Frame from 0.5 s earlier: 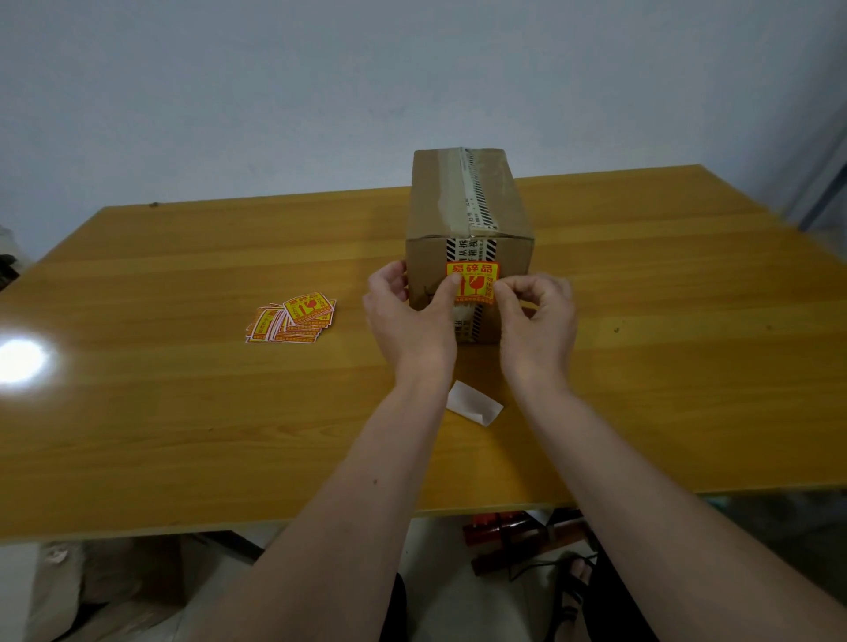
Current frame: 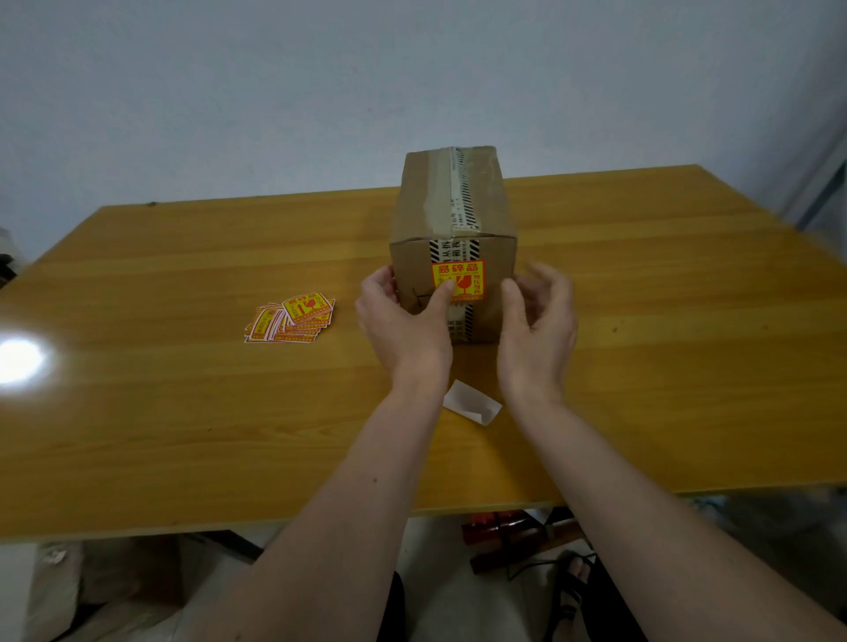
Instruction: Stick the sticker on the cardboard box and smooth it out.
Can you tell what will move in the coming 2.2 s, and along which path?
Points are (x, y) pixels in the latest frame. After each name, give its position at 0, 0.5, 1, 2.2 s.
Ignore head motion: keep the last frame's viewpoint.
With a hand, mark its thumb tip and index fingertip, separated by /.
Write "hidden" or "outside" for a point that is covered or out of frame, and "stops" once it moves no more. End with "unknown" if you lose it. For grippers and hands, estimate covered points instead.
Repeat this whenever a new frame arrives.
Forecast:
left hand: (451, 279)/(396, 267) (458, 292)/(406, 214) (447, 308)/(409, 219) (451, 300)/(413, 218)
right hand: (509, 280)/(520, 266) (457, 268)/(492, 202) (442, 297)/(501, 204) (471, 300)/(507, 205)

